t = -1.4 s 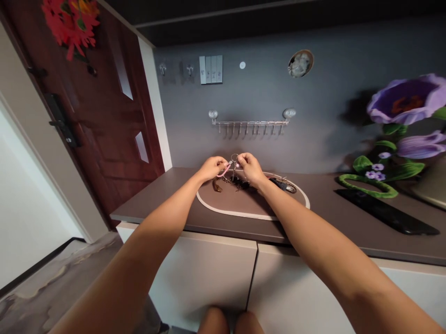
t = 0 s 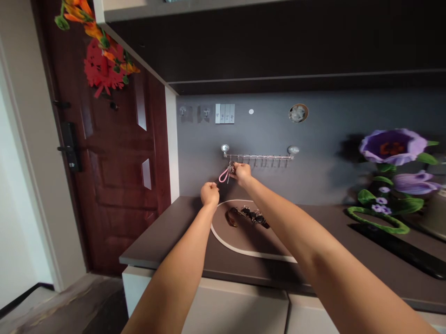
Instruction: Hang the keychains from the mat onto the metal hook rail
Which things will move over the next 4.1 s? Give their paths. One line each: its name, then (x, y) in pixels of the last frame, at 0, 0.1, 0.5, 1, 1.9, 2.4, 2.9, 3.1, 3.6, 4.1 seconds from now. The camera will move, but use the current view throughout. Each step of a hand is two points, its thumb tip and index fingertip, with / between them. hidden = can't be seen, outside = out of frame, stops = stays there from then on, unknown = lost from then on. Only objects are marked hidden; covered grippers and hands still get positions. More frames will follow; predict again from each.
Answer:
keychain with brown fob: (232, 217) (232, 217) (232, 217) (232, 217) (232, 217) (232, 217) (233, 216) (233, 214) (234, 208) (235, 202)
left hand: (213, 184)/(217, 185) (213, 184)/(217, 185) (213, 184)/(217, 186) (216, 186)/(220, 189) (234, 206)/(234, 206) (230, 211)/(232, 211) unknown
right hand: (235, 163)/(234, 165) (234, 163)/(233, 164) (233, 166)/(232, 167) (233, 172)/(232, 171) (245, 205)/(241, 205) (243, 207)/(240, 209) (240, 206)/(240, 208) (239, 207)/(239, 208) (243, 200)/(241, 204) (242, 198)/(243, 204)

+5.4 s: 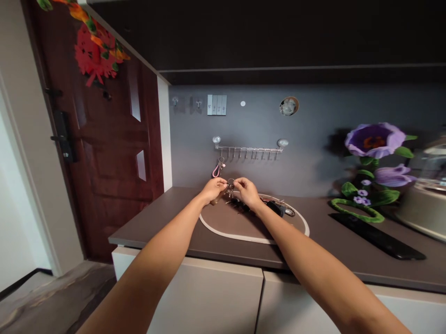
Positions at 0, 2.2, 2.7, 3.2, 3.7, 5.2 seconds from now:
keychain with brown fob: (227, 190) hidden (225, 169) stops
small dark key bunch: hidden (234, 201) (234, 201) (234, 201) (234, 200) (233, 191)
left hand: (226, 185)/(227, 184) (218, 182)/(221, 184) (226, 193)/(228, 192) (231, 201)/(232, 201) (231, 200)/(232, 201) (231, 187)/(232, 191)

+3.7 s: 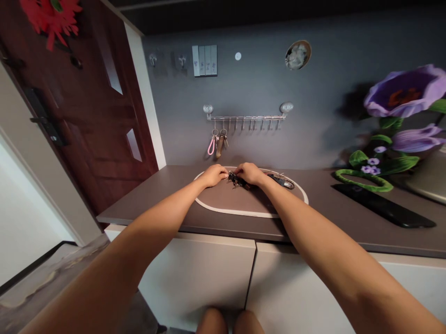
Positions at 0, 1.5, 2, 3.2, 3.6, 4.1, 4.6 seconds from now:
small dark key bunch: (231, 175) (228, 166) (230, 165) (232, 158) (229, 137) stops
left hand: (228, 175)/(229, 177) (227, 162)/(228, 166) (225, 162)/(226, 166) (221, 166)/(224, 167) stops
right hand: (239, 175)/(233, 176) (231, 166)/(232, 167) (233, 162)/(233, 165) (235, 154)/(236, 156) (234, 132)/(233, 135) (233, 127)/(232, 128) (234, 132)/(232, 132)

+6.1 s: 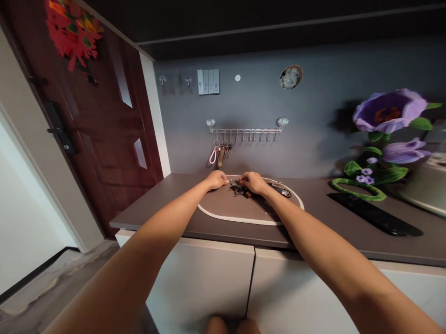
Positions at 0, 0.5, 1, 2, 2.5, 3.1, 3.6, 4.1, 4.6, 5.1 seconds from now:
ring of silver-gray keys: (234, 187) (234, 187) (232, 185) (232, 173) (234, 172) (235, 156) (234, 146) (233, 147) stops
left hand: (229, 182)/(227, 183) (231, 183)/(229, 185) (228, 180)/(228, 182) (229, 169)/(229, 171) (233, 170)/(233, 171) (227, 172)/(229, 176) (229, 177)/(231, 179) stops
right hand: (242, 182)/(239, 181) (240, 181)/(238, 182) (239, 181)/(238, 182) (235, 173)/(234, 171) (236, 171)/(237, 172) (238, 153)/(239, 155) (240, 141)/(238, 141) (240, 143)/(238, 142) (238, 147)/(237, 146) (239, 153)/(239, 153)

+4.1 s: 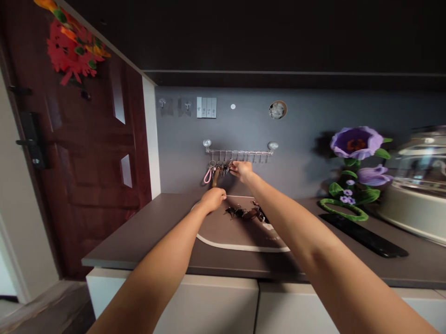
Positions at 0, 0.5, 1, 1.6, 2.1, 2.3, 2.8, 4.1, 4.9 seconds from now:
black-headed key bunch: (231, 211) (231, 211) (231, 211) (231, 211) (231, 211) (227, 207) (229, 202) (233, 195) (240, 173)
left hand: (225, 197)/(225, 200) (223, 197)/(224, 200) (224, 198)/(226, 200) (226, 206)/(230, 205) (227, 206)/(227, 207) (226, 203)/(226, 205) (229, 196)/(229, 197) (229, 188)/(231, 189) (230, 196)/(231, 199)
right hand: (235, 163)/(233, 162) (233, 167)/(232, 167) (234, 174)/(234, 173) (238, 202)/(235, 201) (236, 206)/(233, 207) (236, 205)/(233, 207) (234, 201)/(231, 201) (236, 192)/(235, 193) (241, 168)/(240, 170)

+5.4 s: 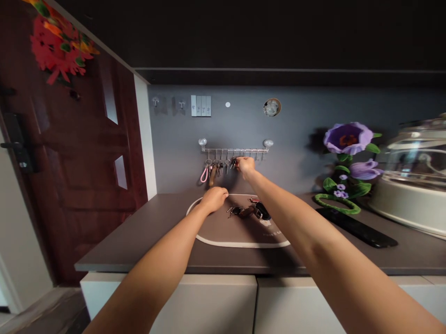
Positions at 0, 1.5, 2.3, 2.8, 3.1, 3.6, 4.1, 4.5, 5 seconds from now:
small silver keychain: (234, 211) (234, 211) (234, 211) (234, 211) (231, 208) (228, 204) (231, 199) (233, 193) (233, 189)
left hand: (227, 195)/(228, 198) (230, 196)/(231, 197) (232, 208)/(232, 209) (227, 208)/(229, 209) (222, 206)/(223, 208) (220, 198)/(221, 201) (225, 187)/(226, 192) (228, 184)/(230, 188) (227, 182)/(228, 186)
right hand: (238, 160)/(235, 159) (245, 174)/(243, 173) (241, 199)/(237, 198) (241, 199)/(236, 198) (240, 199)/(236, 198) (240, 200)/(235, 198) (236, 199)/(233, 197) (234, 197)/(234, 196) (238, 190)/(237, 192)

